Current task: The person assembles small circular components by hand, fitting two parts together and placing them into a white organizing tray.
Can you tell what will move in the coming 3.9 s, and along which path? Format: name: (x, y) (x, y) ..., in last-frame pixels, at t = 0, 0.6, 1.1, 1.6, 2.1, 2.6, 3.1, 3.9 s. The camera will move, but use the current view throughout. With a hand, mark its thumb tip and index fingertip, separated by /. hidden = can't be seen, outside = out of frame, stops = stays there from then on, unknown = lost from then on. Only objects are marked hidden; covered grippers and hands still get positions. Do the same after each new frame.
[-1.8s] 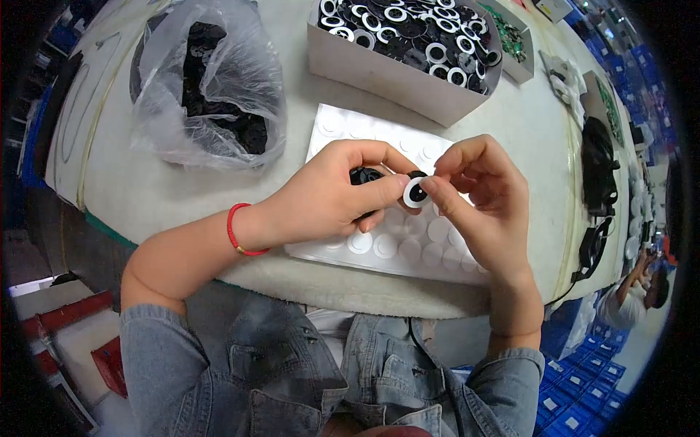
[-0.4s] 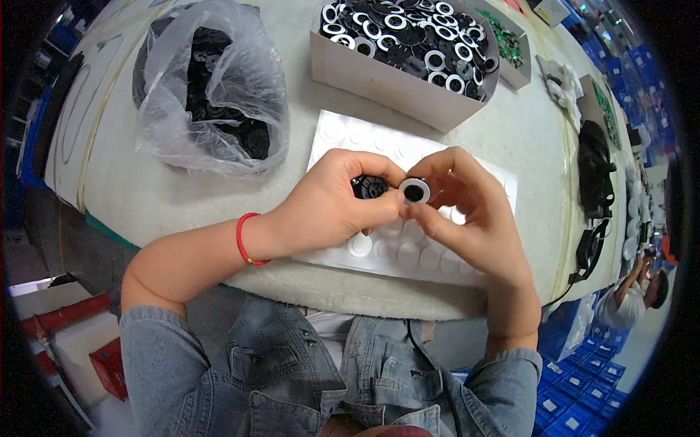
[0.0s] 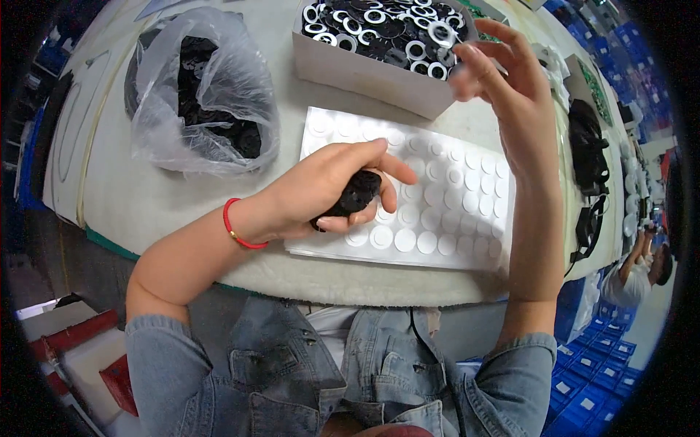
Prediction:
handful of black plastic discs: (354, 194) (352, 190) (352, 192) (359, 195) (360, 185) (354, 181) (334, 177) (349, 170)
black plastic disc: hidden (385, 159) (405, 176) (409, 181) (403, 183) (407, 157) hidden hidden
white adhesive ring: hidden hidden (445, 254) (409, 183) (403, 184) (407, 157) hidden hidden
black plastic disc: hidden hidden (382, 224) (389, 246) (389, 246) (389, 246) (386, 245) (400, 172)
left hand: (379, 141)/(406, 181) (390, 148)/(402, 158) (394, 170)/(407, 178) (398, 174)/(408, 199) (398, 195)/(404, 193) (402, 189)/(401, 198) (355, 119)/(384, 146) (394, 176)/(392, 192)
right hand: (469, 48)/(474, 26) (412, 240)/(407, 229) (444, 253)/(447, 241) (420, 175)/(425, 171) (419, 187)/(421, 173) (417, 155)/(423, 146) (401, 251)/(396, 229) (427, 179)/(415, 161)

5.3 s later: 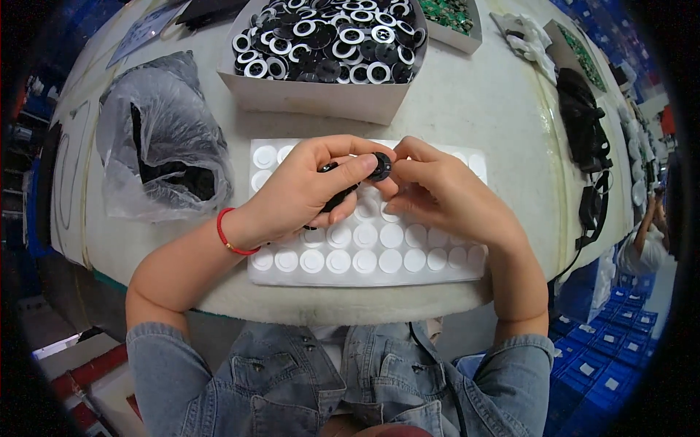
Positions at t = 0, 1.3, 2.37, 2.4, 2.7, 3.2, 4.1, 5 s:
black plastic disc: (377, 167) (395, 186) (388, 167) (387, 161) hidden hidden hidden hidden
white adhesive ring: hidden (394, 187) (389, 167) (387, 161) hidden hidden hidden hidden
left hand: (371, 156)/(391, 157) (387, 189)/(403, 178) (375, 165)/(383, 167) (373, 159)/(381, 165) (331, 107)/(382, 157) (339, 113)/(389, 158) (384, 177)/(397, 180) (393, 184)/(407, 186)
right hand: (396, 203)/(400, 190) (399, 169)/(407, 168) (384, 170)/(405, 166) (383, 163)/(406, 163) (401, 57)/(424, 1) (366, 191)/(362, 174) (425, 208)/(428, 200) (412, 175)/(420, 172)

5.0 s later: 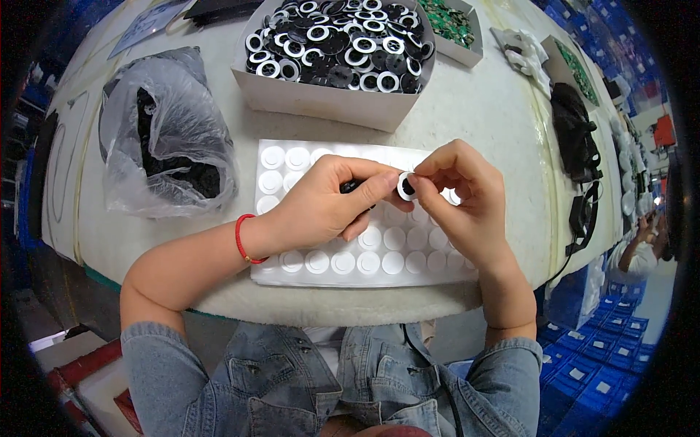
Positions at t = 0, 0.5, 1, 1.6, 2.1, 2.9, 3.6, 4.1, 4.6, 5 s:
handful of black plastic discs: (351, 188) (356, 186) (360, 188) (364, 187) (354, 198) (362, 205) (355, 199) (354, 188) (353, 185) (351, 195)
black plastic disc: hidden hidden hidden hidden (379, 180) (396, 180) (397, 185) (395, 186) (394, 178) (398, 36)
white adhesive ring: hidden hidden hidden hidden hidden (455, 194) (397, 187) (395, 186) (394, 178) (398, 36)
black plastic disc: hidden hidden hidden hidden hidden hidden (375, 212) (391, 217) stops
left hand: (399, 187)/(410, 190) (391, 192)/(403, 192) (397, 201)/(399, 195) (398, 204)/(401, 152) (386, 154)/(406, 172) (392, 170)/(409, 177) (394, 184)/(415, 181) (386, 194)/(414, 171) (390, 189)/(406, 170) (377, 144)/(394, 173)
right hand: (416, 180)/(424, 177) (416, 184)/(421, 174) (402, 189)/(406, 175) (374, 182)/(367, 170) (444, 174)/(437, 164) (458, 198)/(462, 192) (407, 171)/(421, 173) (404, 175)/(419, 171) (398, 186)/(405, 172) (433, 59)/(429, 53)

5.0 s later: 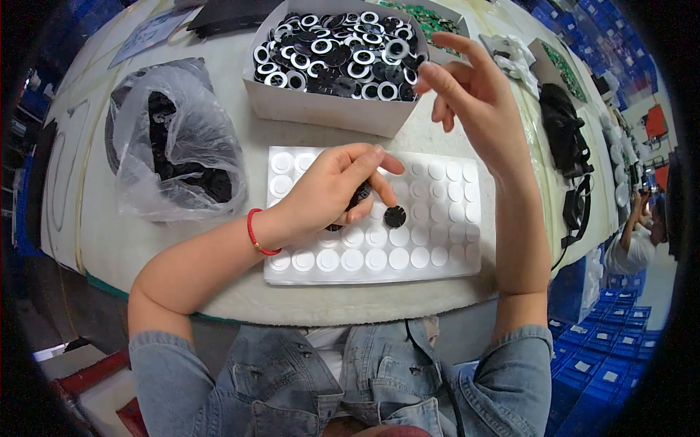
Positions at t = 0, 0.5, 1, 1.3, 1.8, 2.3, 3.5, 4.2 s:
handful of black plastic discs: (357, 197) (356, 202) (341, 222) (338, 222) (347, 215) (362, 206) hidden (355, 199)
black plastic disc: (395, 216) (401, 186) (396, 184) (395, 182) (398, 181) (404, 186) (393, 171) hidden
white adhesive ring: hidden hidden hidden hidden hidden (404, 187) (392, 171) hidden
left hand: (379, 149)/(395, 175) (384, 154)/(396, 177) (394, 183)/(402, 187) (391, 178)/(399, 185) (394, 178)/(403, 183) (393, 171)/(411, 180) (393, 181)/(395, 174) (347, 118)/(391, 153)
right hand: (429, 69)/(425, 64) (413, 195)/(413, 181) (465, 163)/(463, 156) (446, 173)/(447, 164) (449, 172)/(451, 169) (414, 174)/(424, 172) (395, 174)/(400, 159) (367, 205)/(364, 189)

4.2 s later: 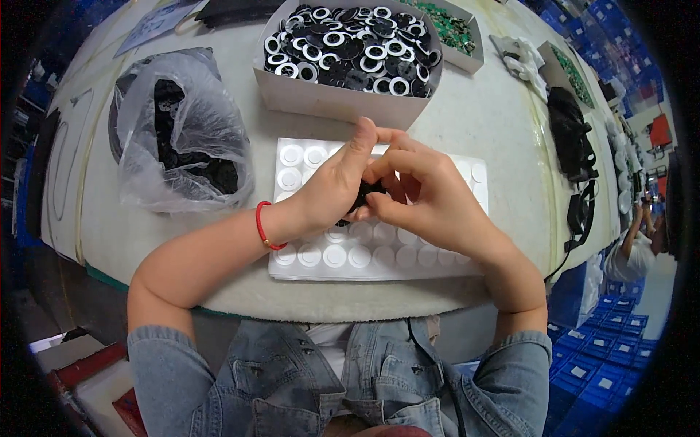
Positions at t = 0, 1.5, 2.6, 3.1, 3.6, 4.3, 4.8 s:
handful of black plastic discs: (365, 194) (352, 200) hidden hidden hidden (370, 189) (365, 185)
black plastic disc: hidden (397, 163) (414, 178) (409, 179) (408, 177) (409, 184) (411, 178)
left hand: (360, 111)/(401, 149) (391, 139)/(402, 171) (406, 172)/(418, 182) (403, 183)/(419, 186) (404, 184)/(410, 186) (399, 189)/(409, 193) (401, 182)/(404, 194)
right hand: (377, 200)/(374, 185) (427, 195)/(424, 181) (424, 174)/(430, 179) (420, 169)/(427, 176) (421, 175)/(426, 176) (415, 190)/(419, 177) (407, 161)/(424, 179)

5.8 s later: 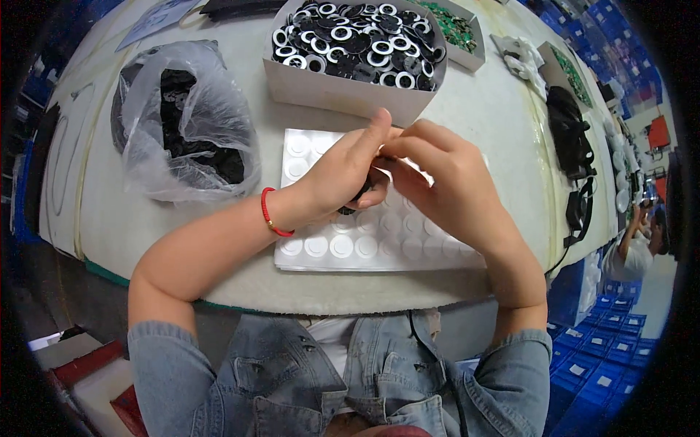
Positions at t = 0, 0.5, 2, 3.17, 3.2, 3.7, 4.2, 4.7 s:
handful of black plastic discs: (359, 192) (352, 211) (350, 212) (352, 183) (352, 183) (359, 194) hidden hidden
black plastic disc: hidden hidden hidden hidden hidden hidden (410, 155) (414, 170)
left hand: (379, 104)/(417, 160) (412, 148)/(425, 165) (409, 143)/(421, 176) (354, 88)/(410, 137) (353, 88)/(410, 135) (362, 97)/(406, 137) (413, 156)/(427, 174) (412, 170)/(422, 169)
right hand: (394, 171)/(390, 149) (444, 201)/(441, 193) (422, 155)/(433, 155) (415, 95)/(425, 83) (402, 120)/(412, 103) (377, 185)/(389, 178) (431, 232)/(426, 215) (425, 257)/(427, 247)

